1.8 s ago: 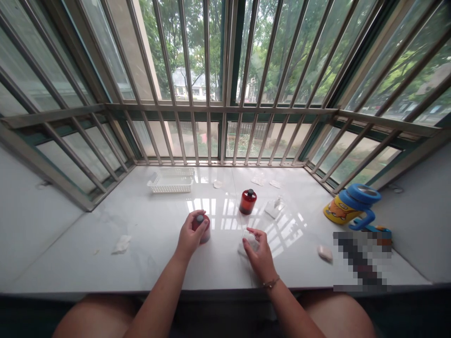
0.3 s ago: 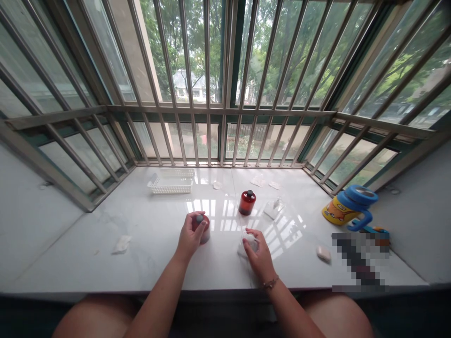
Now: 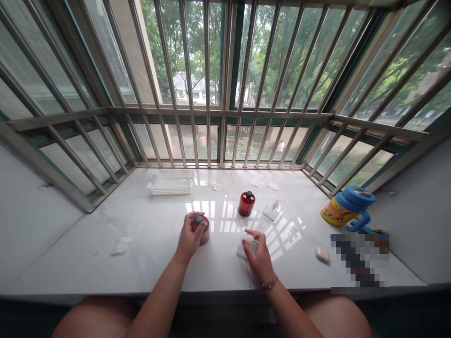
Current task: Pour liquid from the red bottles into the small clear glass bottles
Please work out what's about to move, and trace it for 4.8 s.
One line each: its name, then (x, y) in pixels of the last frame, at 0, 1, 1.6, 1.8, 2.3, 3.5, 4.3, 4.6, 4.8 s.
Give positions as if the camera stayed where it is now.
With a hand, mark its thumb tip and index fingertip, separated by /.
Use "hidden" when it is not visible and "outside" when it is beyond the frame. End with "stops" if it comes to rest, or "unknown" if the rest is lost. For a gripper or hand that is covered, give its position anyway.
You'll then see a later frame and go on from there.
black bottle cap: (199, 221) (199, 221) (199, 220) (199, 219) (199, 219) (151, 244) stops
white dropper top: (250, 240) (250, 239) (250, 239) (250, 239) (250, 240) (250, 241) (251, 228) (230, 251) (194, 271)
left hand: (204, 222)/(200, 215) (204, 222)/(199, 217) (204, 222)/(199, 216) (204, 223)/(200, 214) (205, 221)/(203, 214) (144, 249)/(154, 232) (209, 300)/(218, 299) (216, 301)/(221, 296) (204, 282)/(214, 285)
right hand: (246, 242)/(251, 238) (245, 241)/(247, 233) (245, 241)/(246, 236) (245, 241)/(249, 233) (246, 241)/(248, 232) (244, 241)/(245, 236) (250, 231)/(250, 226) (234, 255)/(234, 252) (208, 279)/(201, 283)

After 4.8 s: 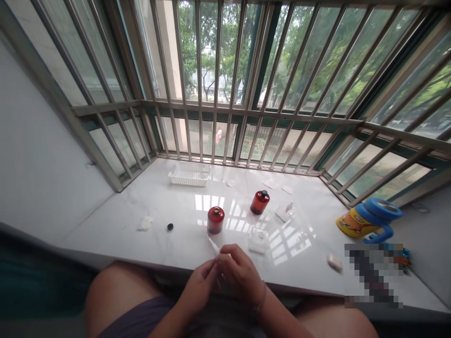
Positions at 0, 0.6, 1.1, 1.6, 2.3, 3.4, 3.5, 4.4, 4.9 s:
red bottle: (216, 221) (216, 221) (216, 221) (216, 221) (219, 222) (291, 264) (290, 262) (266, 251) (265, 250)
small clear glass bottle: (258, 241) (258, 241) (258, 241) (258, 241) (258, 241) (259, 240) (257, 240) (238, 257) (238, 257)
white dropper top: (215, 250) (202, 250) (149, 232) (145, 225) (152, 224) stops
left hand: (220, 263)/(226, 268) (203, 251)/(205, 252) (154, 223)/(151, 233) (154, 221)/(146, 225) (229, 230)/(218, 206) (263, 252)/(257, 230) (261, 254)/(255, 233) (244, 272)/(237, 242) (245, 273)/(239, 243)
right hand: (224, 260)/(218, 263) (210, 268)/(207, 260) (235, 275)/(230, 267) (237, 276)/(233, 268) (243, 283)/(239, 274) (279, 269)/(291, 251) (277, 266)/(291, 250) (272, 254)/(269, 236) (275, 251)/(266, 234)

